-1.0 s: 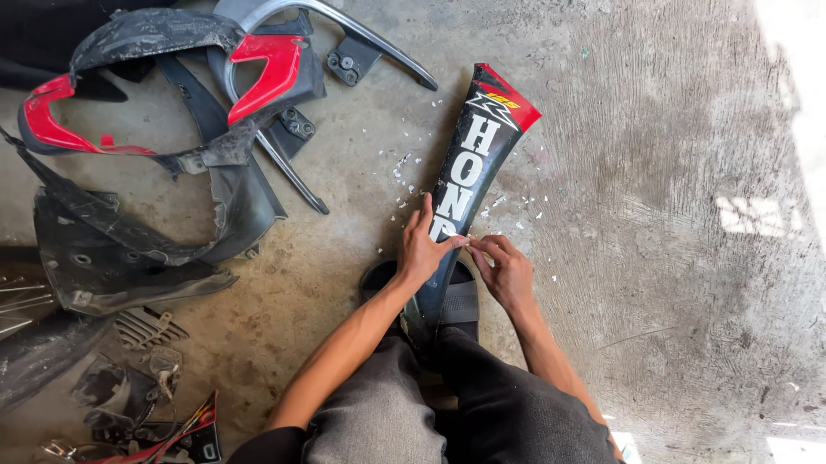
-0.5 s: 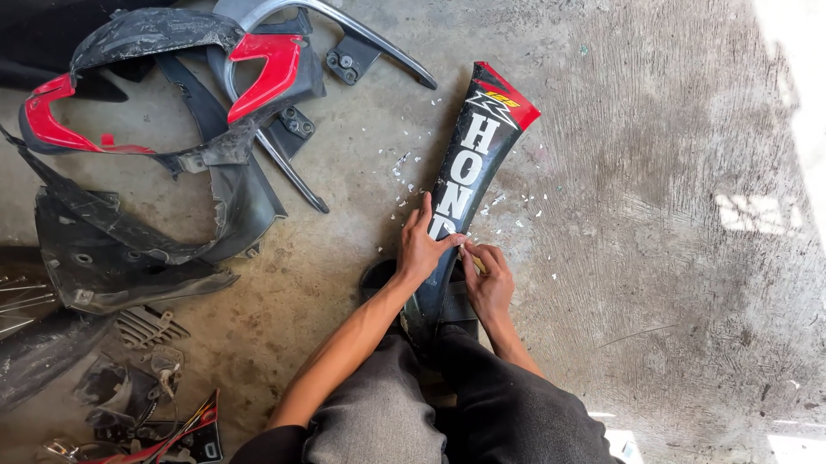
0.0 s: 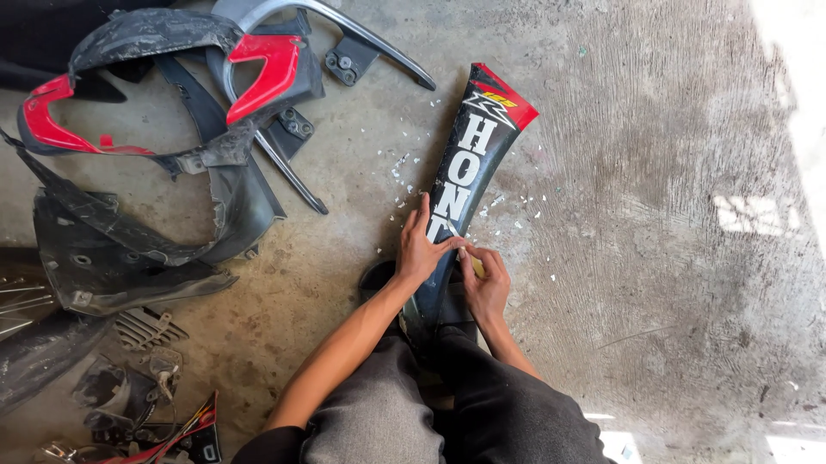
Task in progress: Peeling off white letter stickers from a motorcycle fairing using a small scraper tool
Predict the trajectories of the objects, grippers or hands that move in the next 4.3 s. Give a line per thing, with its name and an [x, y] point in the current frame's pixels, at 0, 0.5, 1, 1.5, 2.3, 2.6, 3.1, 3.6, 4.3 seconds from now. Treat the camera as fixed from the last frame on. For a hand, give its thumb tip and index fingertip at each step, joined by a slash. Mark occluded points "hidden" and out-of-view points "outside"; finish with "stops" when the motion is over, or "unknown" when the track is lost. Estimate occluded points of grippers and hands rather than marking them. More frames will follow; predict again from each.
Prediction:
small yellow-handled scraper knife: [475, 264] [491, 242] [466, 241] [471, 243] [472, 243] [476, 239] [476, 245] [475, 252] [473, 240]
left hand: [466, 242]/[427, 194] [461, 252]/[452, 226] [454, 258]/[434, 199] [461, 244]/[436, 187] [463, 243]/[437, 184] [464, 237]/[437, 183] [463, 237]/[436, 183] [462, 236]/[436, 182] [465, 247]/[438, 184]
right hand: [462, 253]/[465, 249] [490, 244]/[497, 238] [471, 248]/[471, 243] [470, 247]/[471, 247] [473, 247]/[473, 245] [475, 243]/[475, 244] [470, 245]/[471, 245] [463, 247]/[464, 245] [472, 245]/[470, 238]

